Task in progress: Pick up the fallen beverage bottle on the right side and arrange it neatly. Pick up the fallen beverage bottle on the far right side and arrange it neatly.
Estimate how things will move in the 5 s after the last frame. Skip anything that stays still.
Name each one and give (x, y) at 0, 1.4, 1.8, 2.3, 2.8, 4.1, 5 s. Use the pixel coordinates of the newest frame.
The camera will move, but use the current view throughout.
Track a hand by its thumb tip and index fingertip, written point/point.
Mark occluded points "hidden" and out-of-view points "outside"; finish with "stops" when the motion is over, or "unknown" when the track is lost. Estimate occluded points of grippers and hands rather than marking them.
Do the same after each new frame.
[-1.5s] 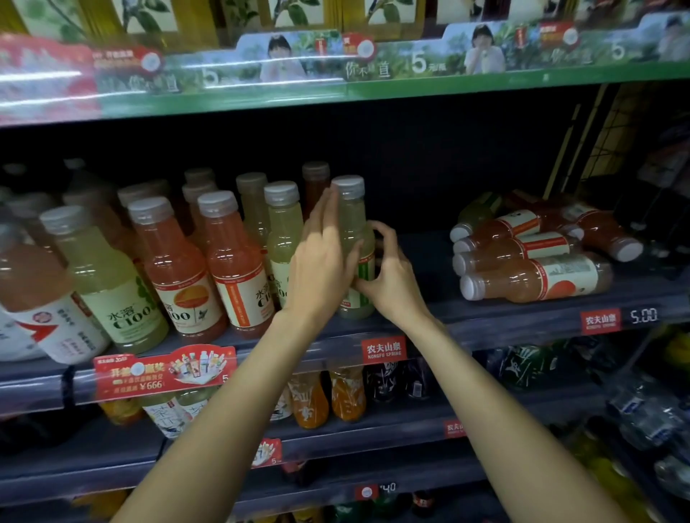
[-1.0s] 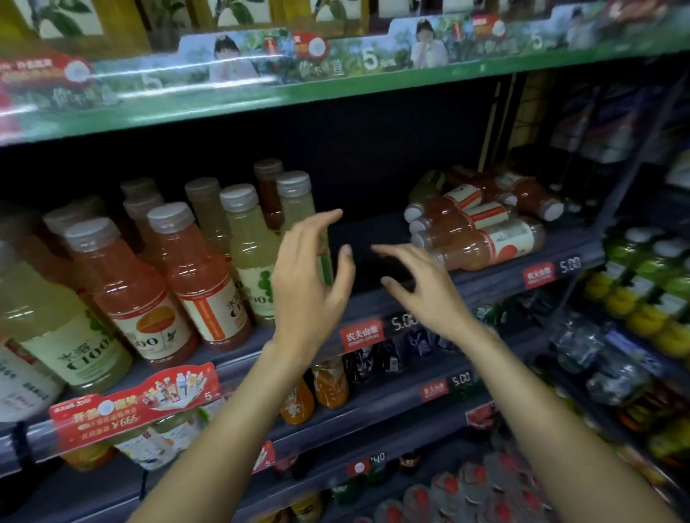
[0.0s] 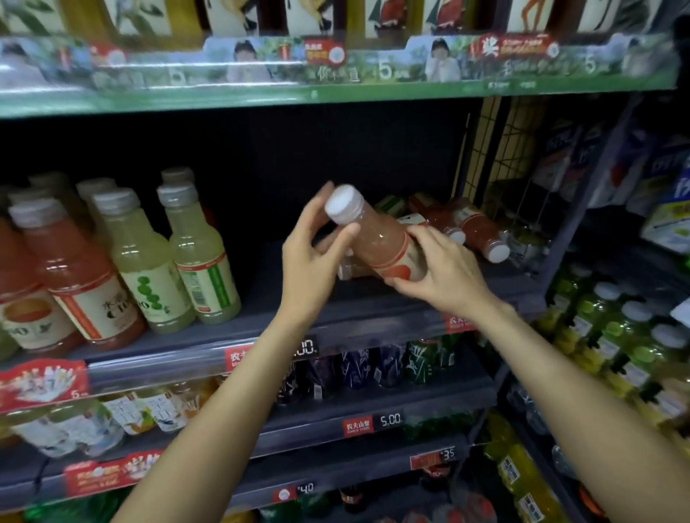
peach-colored juice bottle: (379, 239) (217, 215) stops
peach-colored juice bottle: (356, 269) (385, 260) (385, 263) (291, 245) (254, 242) (254, 222) (254, 222)
red juice bottle: (413, 220) (413, 220) (413, 220) (413, 220) (413, 220) (289, 249) (240, 256)
green juice bottle: (390, 206) (390, 206) (390, 206) (390, 206) (390, 206) (390, 206) (379, 216)
left hand: (354, 228)/(333, 188) (305, 277)/(299, 254) (358, 274)/(343, 251) (293, 265)/(271, 214) (246, 277)/(237, 230) (311, 279)/(259, 220) (267, 284)/(205, 263)
right hand: (385, 280)/(400, 229) (393, 280)/(378, 233) (412, 276)/(399, 238) (285, 275)/(300, 241) (262, 274)/(270, 235) (279, 227)/(285, 204) (363, 251)/(342, 230)

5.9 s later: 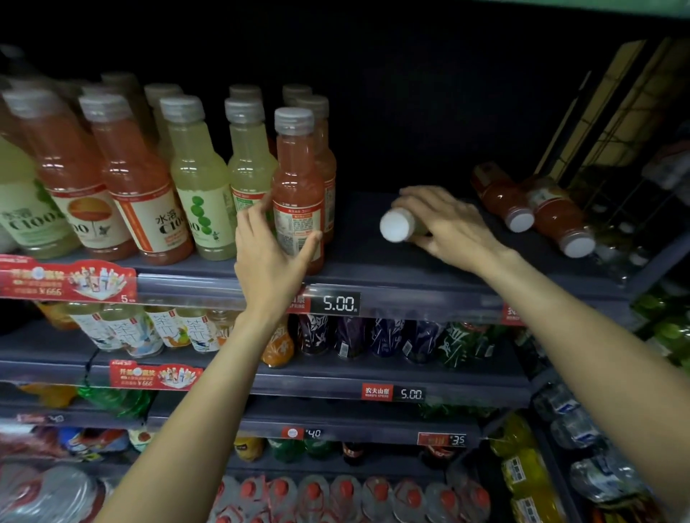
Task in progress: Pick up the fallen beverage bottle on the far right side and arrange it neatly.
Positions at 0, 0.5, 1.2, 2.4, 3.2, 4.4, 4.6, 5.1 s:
green juice bottle: (420, 219) (360, 177) (357, 146) stops
red juice bottle: (558, 217) (558, 217) (558, 217) (426, 189) (380, 179) (377, 169) stops
red juice bottle: (501, 196) (501, 196) (501, 196) (477, 196) (425, 198) (428, 200) (430, 200) (423, 199)
left hand: (320, 226)/(267, 197) (320, 227)/(267, 198) (337, 241)/(323, 210) (434, 213)/(399, 164) (383, 201)/(357, 149) (437, 221)/(399, 170) (414, 229)/(407, 187) (326, 230)/(265, 192)
right hand: (408, 234)/(397, 198) (346, 176)/(373, 146) (439, 216)/(434, 200) (445, 232)/(451, 195) (409, 238)/(418, 222) (416, 244)/(443, 198) (412, 243)/(437, 200) (406, 247)/(451, 196)

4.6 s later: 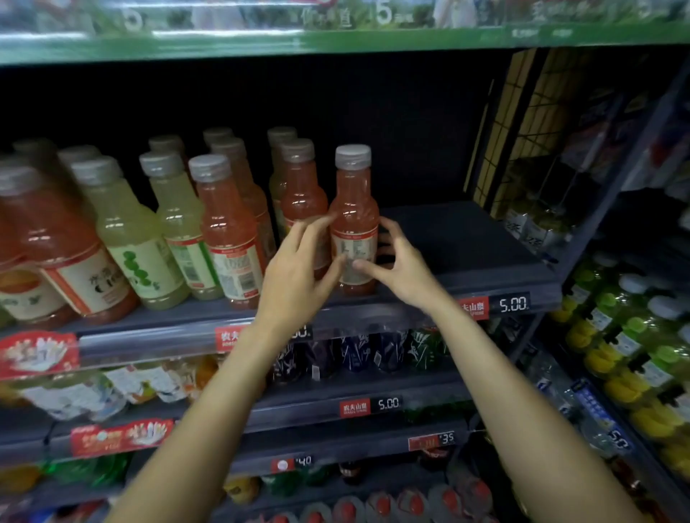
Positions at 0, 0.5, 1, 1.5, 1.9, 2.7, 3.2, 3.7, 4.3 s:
green juice bottle: (185, 229) (185, 229) (185, 229) (185, 229) (185, 229) (185, 229) (185, 229) (185, 229) (208, 231)
red juice bottle: (231, 235) (230, 229) (284, 230) (328, 223) (399, 210) (477, 193) stops
red juice bottle: (303, 199) (303, 199) (303, 199) (303, 199) (384, 164) (450, 162) (445, 178) stops
red juice bottle: (354, 221) (352, 220) (358, 221) (358, 204) (434, 191) (508, 155) (505, 130) stops
green juice bottle: (134, 237) (134, 237) (134, 237) (134, 237) (134, 237) (134, 237) (134, 237) (134, 237) (155, 233)
left hand: (345, 250)/(332, 212) (263, 264)/(198, 236) (303, 253)/(297, 241) (340, 246)/(311, 190) (417, 231)/(380, 179) (481, 208)/(449, 171) (272, 239)/(277, 226) (167, 250)/(94, 226) (189, 267)/(115, 222)
right hand: (351, 262)/(369, 217) (347, 266)/(380, 212) (346, 260)/(377, 221) (327, 268)/(385, 195) (398, 252)/(450, 185) (483, 226)/(506, 182) (365, 256)/(361, 246) (210, 237)/(226, 199) (188, 256)/(236, 189)

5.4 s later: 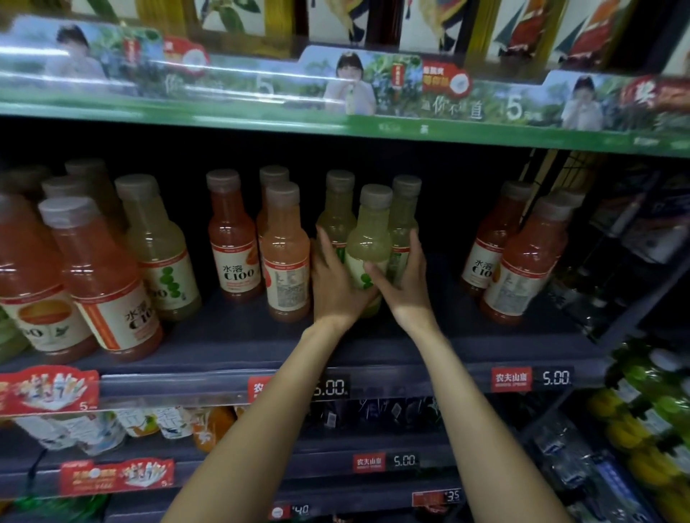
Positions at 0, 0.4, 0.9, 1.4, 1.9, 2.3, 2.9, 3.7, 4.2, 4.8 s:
green juice bottle: (402, 223) (412, 218) (410, 209) stops
green juice bottle: (369, 250) (383, 242) (383, 248) stops
red juice bottle: (233, 237) (233, 237) (233, 237) (233, 226) (309, 274) (562, 283) (578, 270) stops
green juice bottle: (157, 250) (157, 250) (157, 250) (157, 250) (157, 250) (157, 250) (157, 250) (157, 250) (157, 250) (121, 246)
left hand: (384, 279)/(317, 226) (399, 279)/(352, 229) (266, 284)/(252, 257) (257, 259)/(208, 209) (330, 319)/(281, 245) (517, 307)/(481, 234) (539, 251)/(482, 233) (275, 294)/(279, 277) (136, 297)/(56, 261) (133, 305)/(62, 260)
right hand: (364, 263)/(411, 227) (383, 261)/(411, 220) (332, 284)/(333, 257) (274, 274)/(261, 245) (302, 339)/(341, 275) (518, 321)/(611, 284) (569, 312)/(614, 279) (374, 302)/(375, 276) (257, 274)/(302, 227) (127, 273)/(169, 201)

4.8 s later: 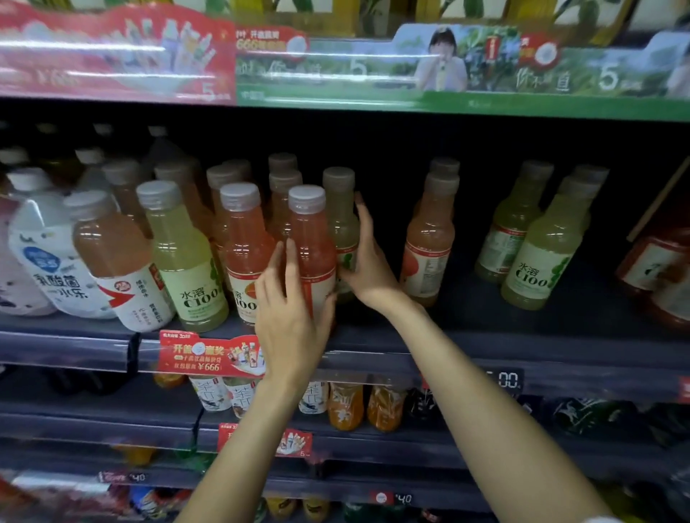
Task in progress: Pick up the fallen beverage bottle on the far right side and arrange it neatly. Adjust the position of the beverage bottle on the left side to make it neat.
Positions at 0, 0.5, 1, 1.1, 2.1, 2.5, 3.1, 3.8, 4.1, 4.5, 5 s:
green juice bottle: (343, 232) (477, 272) (610, 264) (602, 258) stops
red juice bottle: (248, 253) (248, 253) (248, 253) (248, 253) (252, 250) (345, 270) outside outside outside outside outside
red juice bottle: (313, 253) (313, 253) (313, 253) (313, 253) (310, 258) (434, 292) outside outside outside outside outside
left hand: (327, 286)/(285, 243) (438, 284)/(425, 251) (553, 281)/(527, 236) (557, 285)/(533, 237) (281, 275)/(222, 232) (365, 304)/(318, 241) outside outside/(689, 236) outside/(678, 232) outside/(671, 252) (473, 307)/(477, 295)
right hand: (319, 258)/(356, 193) (450, 296)/(517, 235) (580, 282)/(658, 230) (580, 278)/(652, 223) (285, 294)/(330, 233) (392, 317)/(459, 276) outside outside outside outside (519, 323)/(513, 304)

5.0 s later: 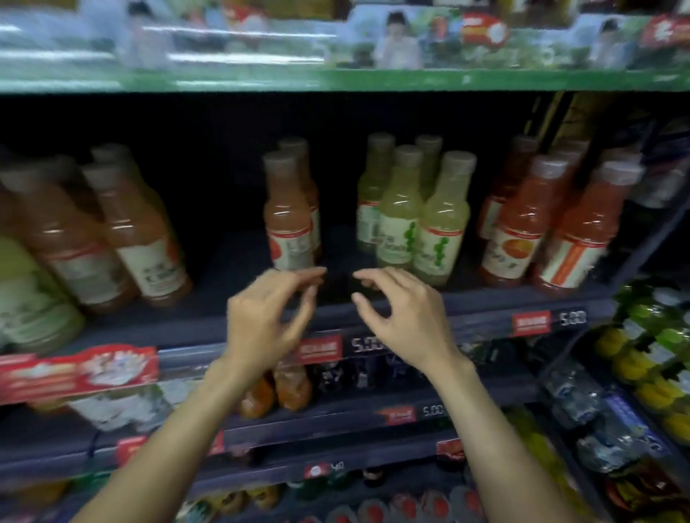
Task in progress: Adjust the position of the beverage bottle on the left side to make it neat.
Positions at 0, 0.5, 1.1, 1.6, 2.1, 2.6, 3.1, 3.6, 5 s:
peach-colored juice bottle: (140, 237) (140, 237) (179, 245) (294, 251) (292, 243) stops
peach-colored juice bottle: (67, 243) (67, 243) (108, 225) (209, 233) (254, 193) (253, 199) stops
green juice bottle: (27, 302) (27, 302) (27, 302) (27, 302) (27, 302) (27, 302) (22, 272) (91, 264) (376, 223)
green juice bottle: (119, 160) (119, 160) (119, 160) (119, 160) (119, 160) (119, 160) (144, 215) (140, 262) (431, 241)
left hand: (311, 282)/(319, 269) (105, 267)/(55, 222) (133, 244)/(88, 191) (232, 235)/(187, 185) (259, 208)/(240, 180) (100, 246)/(98, 224) (1, 279)/outside (85, 296)/(14, 237) (394, 237)/(349, 190)
right hand: (358, 291)/(357, 274) (129, 267)/(159, 200) (152, 271)/(183, 206) (269, 273)/(307, 216) (272, 273)/(321, 218) (197, 272)/(216, 250) (113, 228)/(152, 188) (124, 283)/(164, 235) (412, 262)/(457, 228)

